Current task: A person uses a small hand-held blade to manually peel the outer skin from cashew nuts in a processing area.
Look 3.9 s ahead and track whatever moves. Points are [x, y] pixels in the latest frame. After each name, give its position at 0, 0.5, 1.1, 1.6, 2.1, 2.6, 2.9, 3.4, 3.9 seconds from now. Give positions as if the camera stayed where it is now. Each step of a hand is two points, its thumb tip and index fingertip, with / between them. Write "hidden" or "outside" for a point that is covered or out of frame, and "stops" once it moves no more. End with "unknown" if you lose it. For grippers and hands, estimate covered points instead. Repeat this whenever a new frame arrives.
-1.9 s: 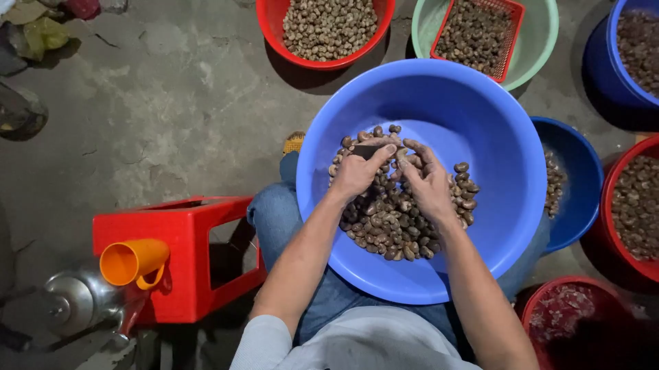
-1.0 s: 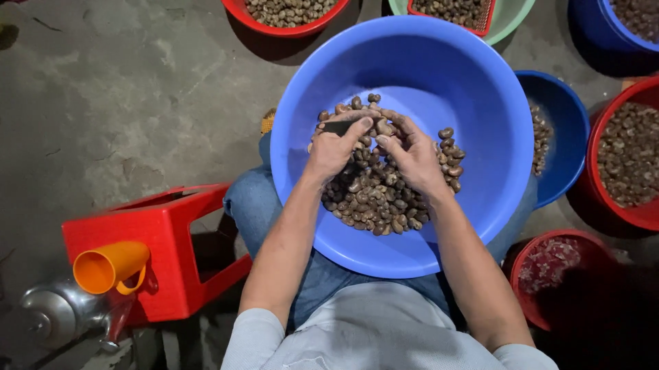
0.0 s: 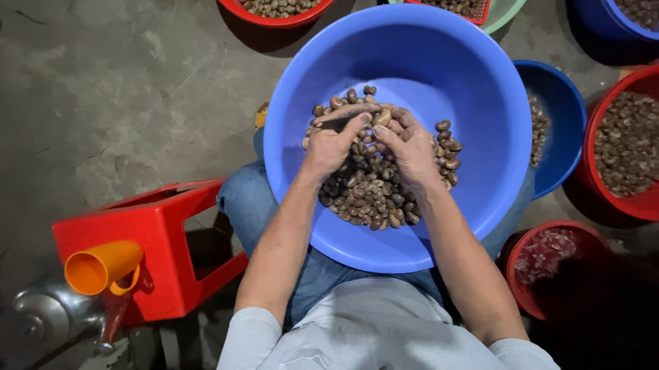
cashew nut: [382, 117] [571, 87] hidden hidden hidden hidden hidden hidden hidden
cashew nut: hidden hidden hidden [395, 124] [377, 117] [376, 118] [383, 117] [393, 122] [556, 81]
left hand: [370, 116]/[373, 108] [359, 111]/[363, 103] [364, 109]/[363, 111] [358, 115]/[361, 118] [366, 117]/[366, 111] [364, 115]/[365, 106] [368, 117]/[371, 110] [367, 113]/[369, 109] [361, 111]/[368, 104]
right hand: [379, 127]/[384, 108] [557, 98]/[611, 77] [383, 142]/[392, 132] [388, 135]/[394, 131] [381, 119]/[385, 111] [381, 122]/[386, 113] [390, 118]/[394, 109] [398, 124]/[402, 112] [553, 101]/[583, 85]

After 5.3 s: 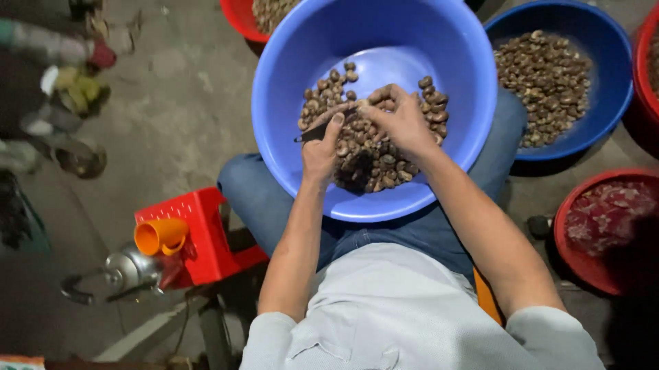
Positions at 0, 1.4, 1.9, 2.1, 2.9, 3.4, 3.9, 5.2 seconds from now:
small black peeling blade: [319, 131] [336, 128] stops
cashew nut: [362, 104] hidden hidden hidden hidden hidden hidden [378, 91]
left hand: [342, 106]/[347, 135] [223, 117]/[220, 115] [280, 135]/[280, 135] [291, 136]/[289, 141] [295, 142]/[294, 140] [284, 132]/[283, 134] [285, 134]/[284, 135] [298, 90]/[295, 82]
right hand: [366, 110]/[375, 99] [347, 134]/[352, 133] [370, 133]/[376, 129] [364, 131]/[376, 119] [362, 128]/[369, 131] [361, 128]/[368, 129] [361, 132]/[372, 124] [379, 94]/[379, 88]

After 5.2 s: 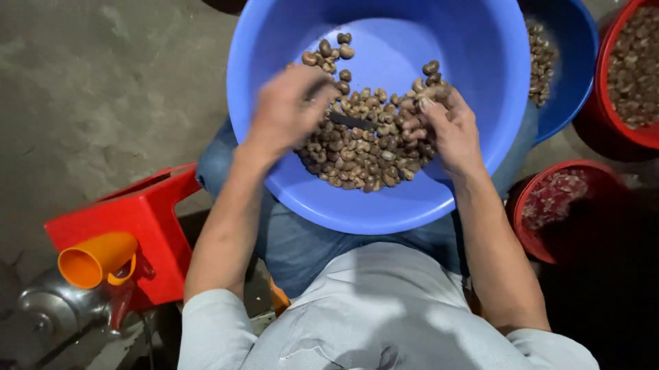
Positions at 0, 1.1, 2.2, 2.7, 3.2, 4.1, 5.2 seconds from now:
small black peeling blade: [351, 121] [371, 61] [334, 54] [358, 83] [357, 82] [334, 79] [337, 87]
cashew nut: [424, 100] [379, 70] [376, 72] [384, 68] [382, 75] [374, 76] [369, 83]
left hand: [331, 92]/[328, 80] [382, 75]/[387, 54] [339, 64]/[345, 49] [351, 90]/[369, 70] [347, 84]/[341, 79] [356, 68]/[365, 68] [353, 77]/[362, 81]
right hand: [427, 104]/[424, 95] [383, 68]/[380, 63] [379, 76]/[381, 64] [386, 75]/[382, 61] [387, 74]/[380, 73] [378, 80]/[369, 72] [379, 78]/[372, 83]

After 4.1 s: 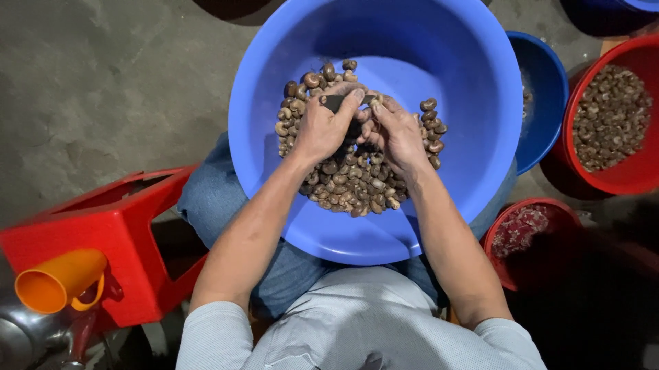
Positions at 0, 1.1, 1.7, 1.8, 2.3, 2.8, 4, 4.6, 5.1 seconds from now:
small black peeling blade: [340, 102] [341, 108] [347, 110] [349, 111] [342, 109] [303, 82] [310, 81] [333, 102] [332, 100]
cashew nut: [375, 100] [369, 106] [375, 102] [376, 103] [375, 101] [515, 80] hidden hidden hidden
left hand: [361, 94]/[369, 94] [357, 101]/[365, 105] [362, 106]/[368, 97] [366, 107]/[371, 97] [367, 103]/[371, 97] [324, 74]/[331, 65] [336, 71]/[342, 68] [361, 95]/[365, 86] [354, 95]/[360, 89]
right hand: [379, 104]/[371, 95] [379, 103]/[372, 106] [378, 105]/[376, 103] [380, 105]/[378, 103] [382, 104]/[383, 107] [518, 88]/[527, 82] [352, 127]/[352, 110] [364, 98]/[365, 92] [378, 97]/[377, 89]

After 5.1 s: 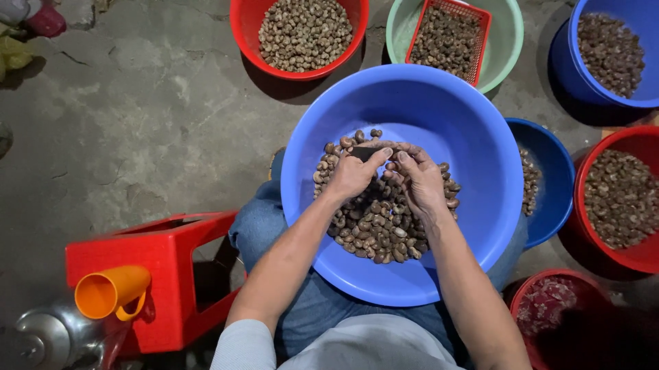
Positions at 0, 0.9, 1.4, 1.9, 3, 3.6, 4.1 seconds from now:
small black peeling blade: [366, 153] [362, 153] [363, 153] [363, 153] [342, 133] [344, 138] [364, 148]
left hand: [385, 150]/[389, 146] [386, 149]/[388, 144] [387, 149]/[390, 144] [387, 151]/[390, 145] [367, 128]/[372, 121] [368, 133]/[371, 132] [379, 143]/[388, 140]
right hand: [403, 155]/[403, 149] [404, 155]/[402, 149] [400, 156]/[397, 149] [398, 160]/[401, 149] [514, 155]/[525, 145] [368, 174]/[371, 162] [398, 151]/[395, 142]

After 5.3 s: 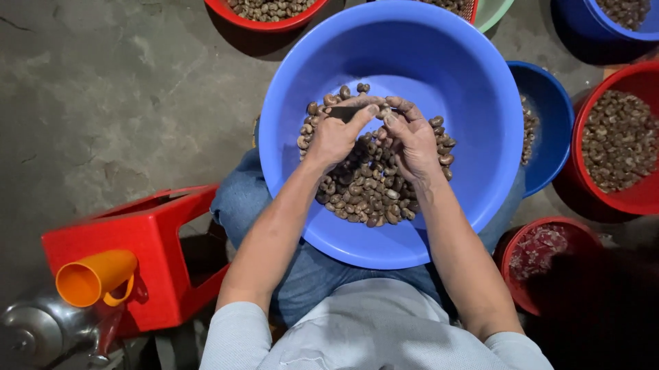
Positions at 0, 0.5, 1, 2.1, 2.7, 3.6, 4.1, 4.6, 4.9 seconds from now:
small black peeling blade: [347, 113] [323, 99] [320, 102] [342, 117] [347, 120] [348, 119] [327, 109] [325, 103] [326, 104]
cashew nut: [385, 112] [493, 94] hidden hidden hidden hidden hidden hidden hidden
cashew nut: hidden hidden hidden [373, 116] [379, 119] [380, 122] [515, 102] hidden hidden
left hand: [379, 107]/[379, 100] [346, 92]/[352, 84] [348, 92]/[350, 88] [364, 113]/[366, 104] [372, 112]/[375, 104] [368, 115]/[374, 109] [352, 102]/[356, 95] [349, 99]/[355, 89] [349, 94]/[352, 91]
right hand: [391, 117]/[393, 102] [490, 95]/[502, 83] [412, 107]/[416, 93] [375, 120]/[376, 109] [381, 124]/[380, 110] [383, 123]/[381, 112] [512, 109]/[516, 97] [406, 139]/[406, 121] [363, 155]/[366, 142]

